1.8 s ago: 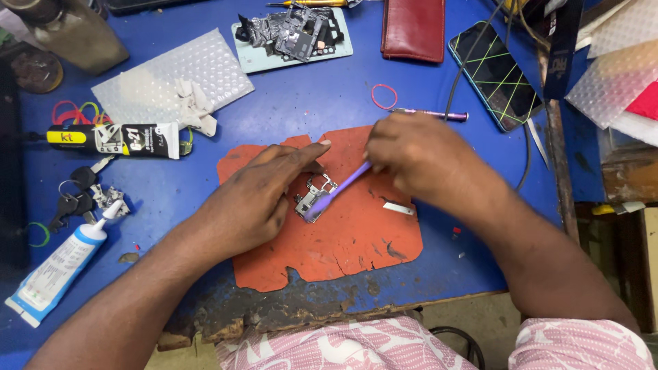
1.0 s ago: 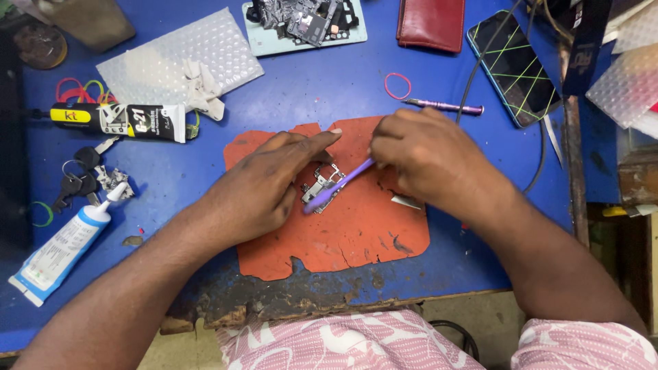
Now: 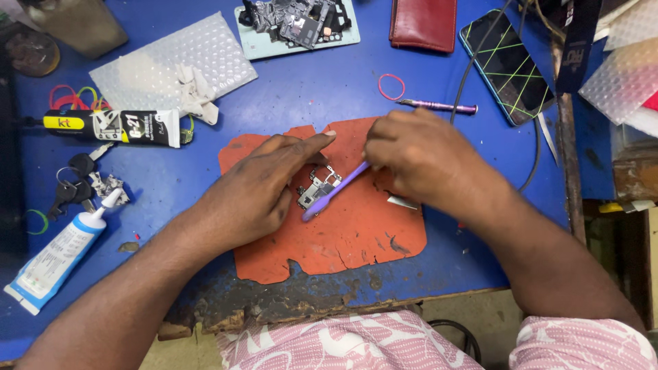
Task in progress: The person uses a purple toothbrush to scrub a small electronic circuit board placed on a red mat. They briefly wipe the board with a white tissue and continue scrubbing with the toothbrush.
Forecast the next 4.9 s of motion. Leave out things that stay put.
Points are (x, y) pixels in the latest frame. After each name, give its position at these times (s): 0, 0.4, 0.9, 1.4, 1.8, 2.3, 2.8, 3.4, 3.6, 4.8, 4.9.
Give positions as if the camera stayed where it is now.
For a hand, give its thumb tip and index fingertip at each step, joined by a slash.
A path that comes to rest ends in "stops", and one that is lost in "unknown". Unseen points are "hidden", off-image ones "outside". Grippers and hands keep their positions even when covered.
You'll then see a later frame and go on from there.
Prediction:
purple toothbrush: (359, 171) (373, 154) (358, 175) (360, 164) (352, 174) (360, 163) (364, 159) (361, 155) (357, 162) (368, 157) (367, 155)
right hand: (388, 173)/(378, 163) (406, 143)/(388, 140) (389, 168)/(380, 165) (399, 149)/(383, 151) (386, 173)/(381, 165) (407, 152)/(387, 149) (407, 142)/(388, 144) (393, 151)/(379, 148) (387, 147)/(375, 145) (401, 149)/(385, 145) (408, 146)/(391, 143)

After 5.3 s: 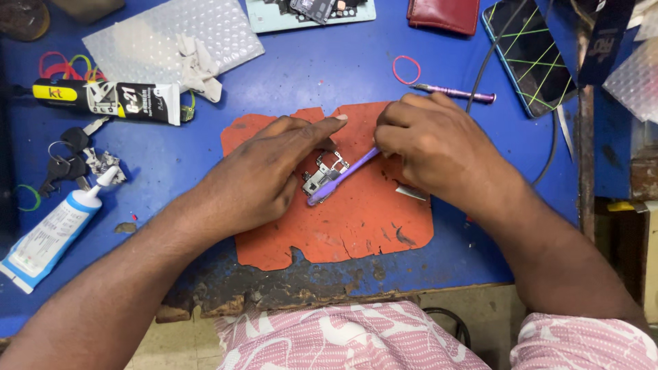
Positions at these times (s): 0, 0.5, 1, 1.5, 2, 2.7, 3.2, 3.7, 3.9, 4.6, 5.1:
purple toothbrush: (365, 158) (386, 139) (370, 160) (370, 150) (364, 161) (370, 116) (381, 111) stops
crumpled white tissue: (198, 68) (198, 68) (198, 68) (198, 68) (198, 68) (196, 75) (330, 144) (371, 154) (342, 172) (325, 176) (330, 177)
left hand: (284, 174)/(336, 121) (284, 174)/(336, 122) (287, 172)/(335, 119) (286, 171)/(337, 119) (282, 174)/(336, 119) (191, 73)/(178, 62) (327, 142)/(318, 134) (343, 169)/(333, 158) (308, 176)/(323, 144) (309, 188)/(330, 157) (313, 188)/(334, 156)
right hand: (403, 156)/(389, 150) (418, 121)/(406, 123) (398, 158)/(395, 150) (413, 137)/(398, 134) (397, 156)/(392, 150) (397, 119)/(402, 97) (339, 169)/(333, 145) (373, 158)/(378, 153) (356, 191)/(348, 177) (349, 207)/(336, 189) (360, 219)/(353, 201)

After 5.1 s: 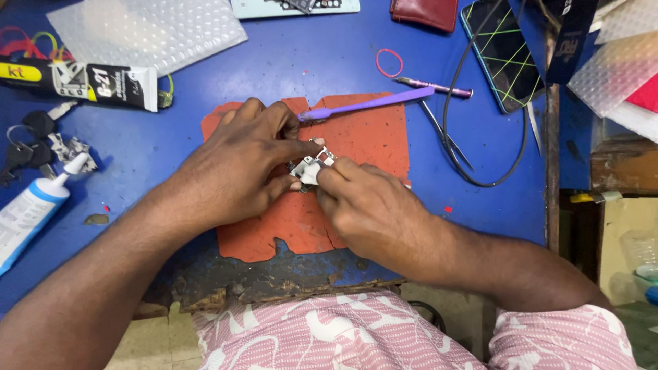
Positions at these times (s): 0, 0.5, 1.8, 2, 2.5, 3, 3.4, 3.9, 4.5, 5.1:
purple toothbrush: (370, 104) (370, 104) (370, 104) (370, 104) (370, 104) (370, 104) (370, 104) (349, 102) (360, 138) (356, 146)
crumpled white tissue: (311, 172) (310, 170) (304, 167) (308, 174) (312, 163) (317, 163) (437, 28) (433, 74) stops
left hand: (292, 183)/(314, 150) (288, 186)/(311, 150) (286, 182)/(306, 152) (286, 181)/(306, 151) (290, 184)/(310, 151) (288, 184)/(309, 149) (292, 196)/(312, 139) (291, 193)/(317, 145) (284, 170)/(311, 149) (271, 166)/(308, 148)
right hand: (341, 213)/(333, 196) (337, 206)/(325, 189) (332, 204)/(318, 184) (333, 206)/(326, 192) (342, 198)/(325, 179) (341, 198)/(328, 180) (459, 66)/(442, 52) (357, 112)/(344, 94) (362, 163)/(351, 150) (346, 170)/(347, 162)

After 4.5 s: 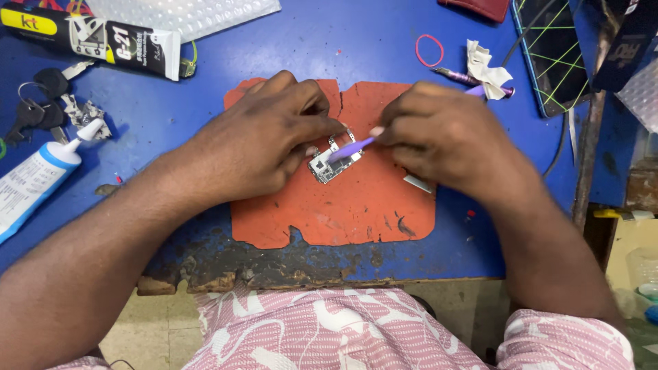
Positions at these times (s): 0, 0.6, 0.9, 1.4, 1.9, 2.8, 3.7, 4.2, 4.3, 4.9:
purple toothbrush: (396, 128) (391, 137) (391, 142) (390, 143) (401, 128) (405, 122) (419, 112) (420, 104) (432, 99) (377, 140)
left hand: (312, 153)/(341, 135) (297, 148)/(338, 133) (299, 150)/(338, 134) (299, 149)/(337, 134) (295, 150)/(338, 134) (295, 148)/(340, 130) (298, 143)/(337, 124) (288, 128)/(327, 105) (287, 128)/(326, 104) (298, 126)/(322, 111)
right hand: (394, 155)/(384, 140) (377, 161)/(379, 152) (388, 170)/(381, 158) (384, 172)/(376, 159) (394, 154)/(382, 139) (398, 148)/(386, 134) (419, 124)/(416, 102) (428, 96)/(418, 102) (440, 86)/(430, 95) (395, 140)/(392, 145)

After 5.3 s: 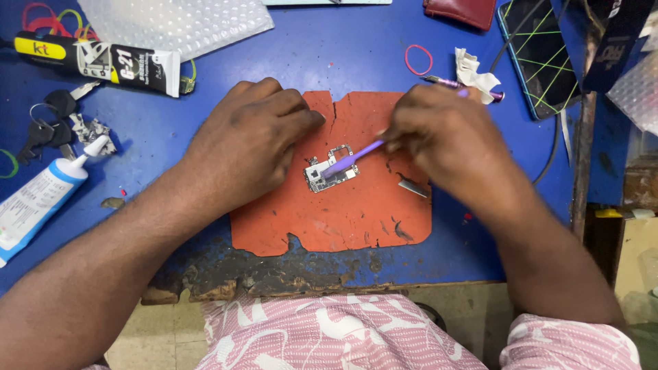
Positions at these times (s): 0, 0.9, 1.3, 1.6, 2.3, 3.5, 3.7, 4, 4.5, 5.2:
purple toothbrush: (386, 139) (393, 135) (383, 141) (380, 143) (375, 148) (374, 148) (411, 115) (430, 104) (396, 137) (385, 147)
left hand: (291, 138)/(314, 122) (290, 139)/(313, 124) (290, 139)/(311, 123) (289, 142)/(313, 124) (288, 141)/(314, 124) (289, 148)/(313, 131) (297, 162)/(324, 143) (298, 186)/(340, 147) (312, 188)/(340, 143) (306, 180)/(336, 144)
right hand: (393, 137)/(388, 137) (402, 131)/(396, 131) (394, 143)/(389, 146) (396, 152)/(385, 150) (388, 150)/(382, 152) (391, 154)/(383, 157) (419, 110)/(417, 105) (434, 105)/(442, 90) (405, 141)/(406, 129) (396, 151)/(401, 149)

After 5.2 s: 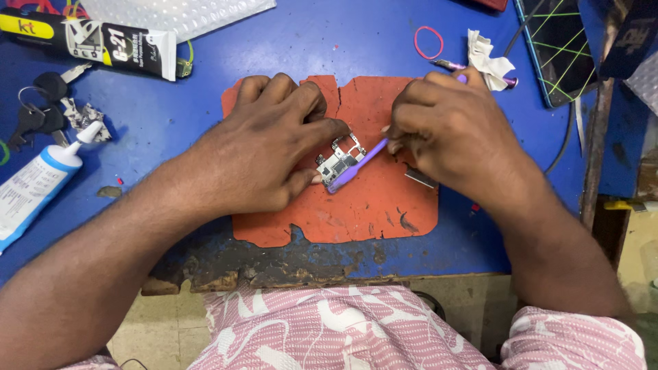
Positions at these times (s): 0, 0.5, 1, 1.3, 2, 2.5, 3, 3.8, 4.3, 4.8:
purple toothbrush: (391, 138) (388, 134) (388, 137) (388, 139) (388, 137) (388, 136) (392, 123) (386, 128) (374, 139) (399, 108)
left hand: (307, 172)/(339, 134) (307, 169)/(338, 138) (309, 169)/(338, 137) (310, 167)/(339, 136) (310, 168)/(338, 137) (310, 168)/(338, 137) (310, 171)/(341, 136) (305, 159)/(340, 138) (307, 155)/(343, 137) (293, 150)/(340, 135)
right hand: (402, 142)/(408, 139) (399, 138)/(402, 141) (402, 137)/(402, 143) (398, 141)/(399, 145) (399, 139)/(401, 144) (400, 139)/(401, 143) (401, 127)/(401, 126) (400, 140)/(398, 134) (391, 143)/(384, 148) (401, 111)/(402, 108)

